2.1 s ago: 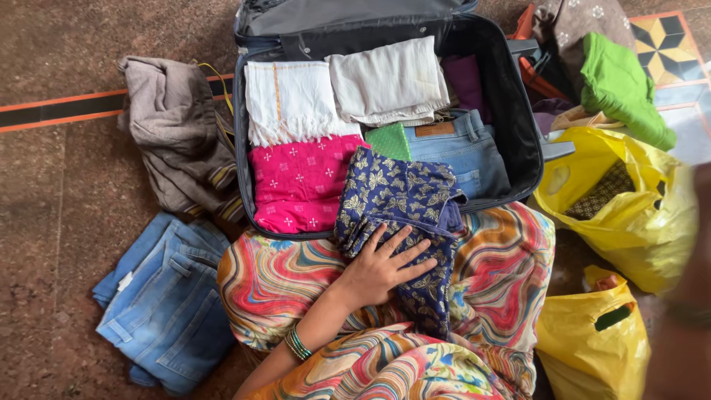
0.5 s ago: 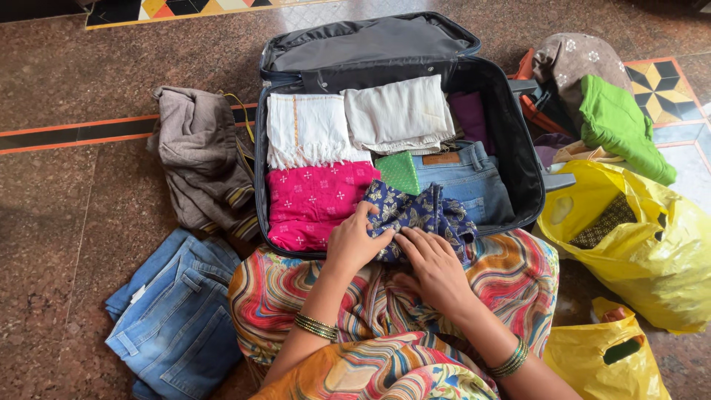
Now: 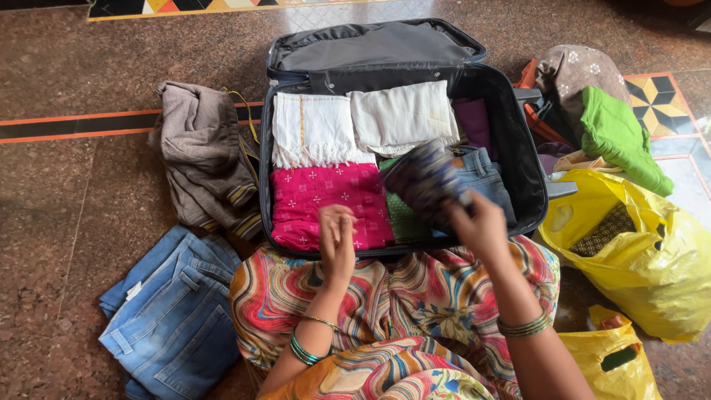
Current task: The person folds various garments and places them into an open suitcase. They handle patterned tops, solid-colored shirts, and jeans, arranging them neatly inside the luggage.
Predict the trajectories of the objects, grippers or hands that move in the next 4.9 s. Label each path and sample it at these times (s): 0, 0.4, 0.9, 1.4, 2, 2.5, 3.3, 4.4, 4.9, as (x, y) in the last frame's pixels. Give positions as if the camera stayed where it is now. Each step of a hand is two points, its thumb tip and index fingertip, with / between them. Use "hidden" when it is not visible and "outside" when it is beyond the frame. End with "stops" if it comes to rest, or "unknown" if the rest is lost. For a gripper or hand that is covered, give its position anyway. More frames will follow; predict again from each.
navy butterfly-print garment: (424, 183) (368, 235) (380, 241) (396, 292) (423, 181) (418, 198) (410, 195) stops
left hand: (349, 215)/(352, 212) (352, 234)/(380, 222) (354, 230)/(381, 223) (369, 225)/(394, 223) (320, 205)/(338, 200) (400, 207)/(395, 197) (415, 232)/(399, 167) (411, 242)/(404, 177) (410, 239)/(402, 174)
right hand: (446, 206)/(449, 198) (396, 284)/(383, 252) (398, 273)/(392, 245) (422, 285)/(424, 239) (443, 172)/(448, 173) (436, 192)/(446, 183) (406, 214)/(407, 172) (421, 237)/(414, 190) (427, 234)/(417, 185)

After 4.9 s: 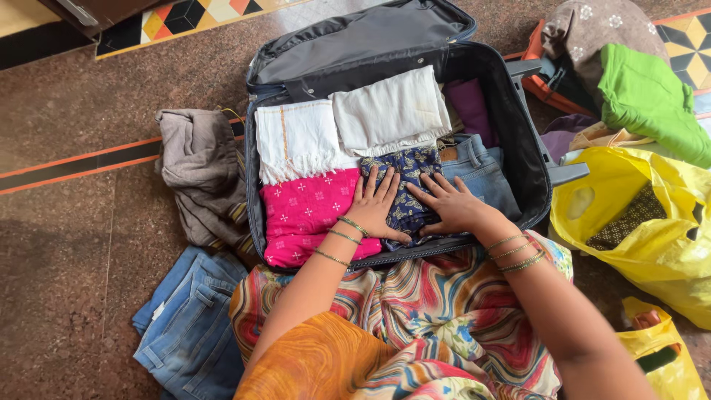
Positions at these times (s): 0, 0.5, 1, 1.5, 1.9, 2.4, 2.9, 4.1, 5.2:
dark green cloth: hidden hidden hidden hidden (647, 332) (647, 332) (623, 318) (471, 266) (415, 260)
golden yellow plastic bag: (658, 356) (658, 356) (658, 356) outside (671, 345) (638, 318) (641, 328) stops
left hand: (408, 243)/(394, 174) (418, 233)/(404, 202) (422, 232)/(411, 206) (421, 234)/(410, 209) (422, 232)/(410, 207) (419, 229)/(408, 205) (420, 230)/(409, 206) (400, 290)/(426, 233) (360, 260)/(401, 244)
right hand: (424, 236)/(410, 184) (437, 210)/(419, 178) (505, 231)/(507, 214) (633, 321)/(657, 347) outside outside (625, 296)/(665, 275) (485, 308)/(476, 290) (459, 255)/(448, 251)

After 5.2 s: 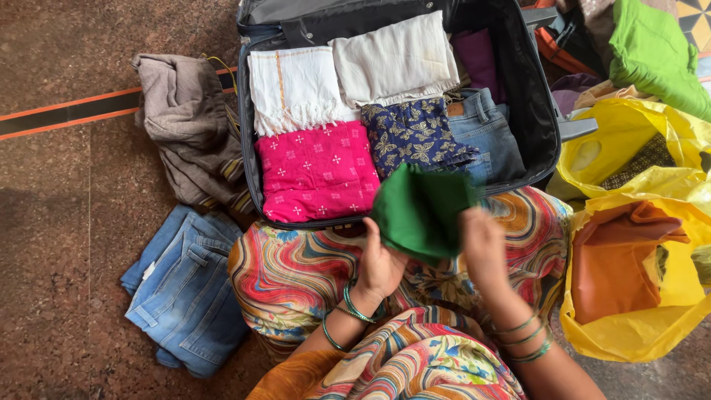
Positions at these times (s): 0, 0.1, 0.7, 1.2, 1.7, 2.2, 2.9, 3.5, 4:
dark green cloth: (424, 213) (436, 212) (427, 221) (417, 207) (419, 224) (431, 234) (452, 200) (396, 151) (404, 150)
left hand: (366, 217)/(406, 202) (354, 214)/(387, 192) (363, 209)/(400, 196) (360, 231)/(398, 193) (406, 218)/(399, 203) (420, 223)/(412, 215) (408, 207)/(398, 181) (349, 145)/(344, 125) (415, 173)/(402, 142)
right hand: (464, 211)/(452, 209) (501, 199)/(482, 193) (477, 209)/(457, 206) (429, 237)/(427, 209) (427, 239)/(440, 204) (460, 197)/(442, 209) (484, 184)/(481, 179) (413, 135)/(417, 125) (420, 149)/(430, 130)

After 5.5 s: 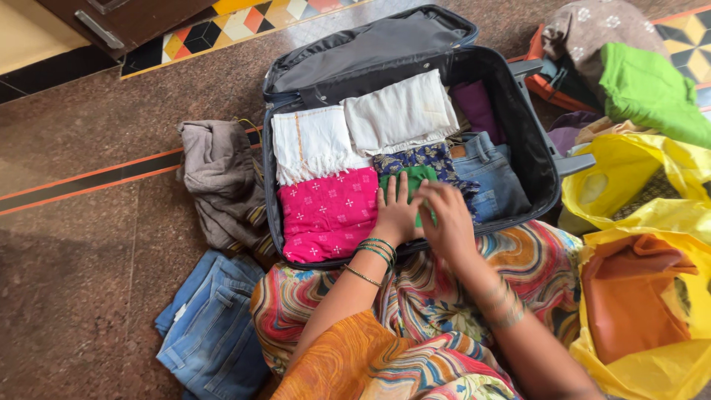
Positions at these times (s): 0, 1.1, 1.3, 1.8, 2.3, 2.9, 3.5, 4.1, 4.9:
salmon pink garment: (633, 296) (633, 296) (633, 296) (633, 296) (633, 296) (619, 299) (512, 263) (426, 281) (436, 254)
left hand: (432, 229)/(425, 179) (433, 213)/(422, 179) (415, 240)/(402, 238) (416, 265)/(404, 258) (421, 258)/(397, 254) (419, 256)/(399, 248) (368, 229)/(389, 218) (379, 245)/(394, 229) (381, 242)/(368, 231)
right hand: (423, 209)/(418, 194) (415, 257)/(415, 242) (415, 258)/(416, 243) (419, 264)/(416, 251) (437, 275)/(433, 255) (622, 281)/(655, 277) (467, 322)/(451, 305) (471, 277)/(483, 253) (501, 269)/(509, 257)

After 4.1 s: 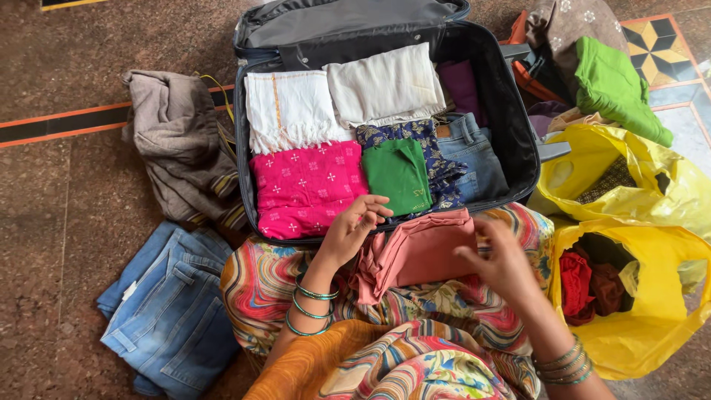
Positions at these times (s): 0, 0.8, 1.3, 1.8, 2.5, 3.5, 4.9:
salmon pink garment: (417, 253) (428, 228) (403, 218) (396, 220) (399, 221) (412, 238) (428, 214)
left hand: (373, 216)/(385, 202) (372, 214)/(358, 203) (318, 192)/(290, 175) (430, 222)/(415, 185) (437, 234)/(433, 197) (419, 191)/(412, 164) (380, 205)/(363, 185)
right hand: (461, 249)/(474, 226) (490, 241)/(499, 230) (448, 279)/(442, 263) (419, 294)/(398, 277) (421, 294)/(401, 278) (414, 289)/(403, 262) (382, 231)/(379, 192)

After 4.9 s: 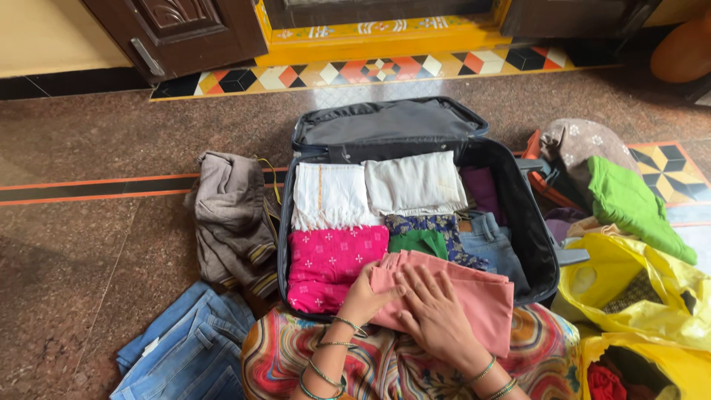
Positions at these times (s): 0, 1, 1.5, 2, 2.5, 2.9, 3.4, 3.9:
salmon pink garment: (447, 300) (442, 296) (439, 297) (428, 310) (359, 271) (341, 275) (351, 269) (348, 271)
left hand: (399, 286)/(384, 264) (392, 274)/(385, 279) (391, 274)/(384, 270) (376, 273)/(372, 273) (293, 255)/(286, 247) (327, 275)/(317, 249) (347, 272)/(330, 239) (343, 273)/(330, 241)
right hand: (400, 312)/(400, 273) (444, 287)/(454, 255) (439, 289)/(458, 252) (432, 289)/(436, 267) (365, 246)/(367, 234) (337, 250)/(346, 243) (339, 260)/(333, 236) (339, 265)/(333, 236)

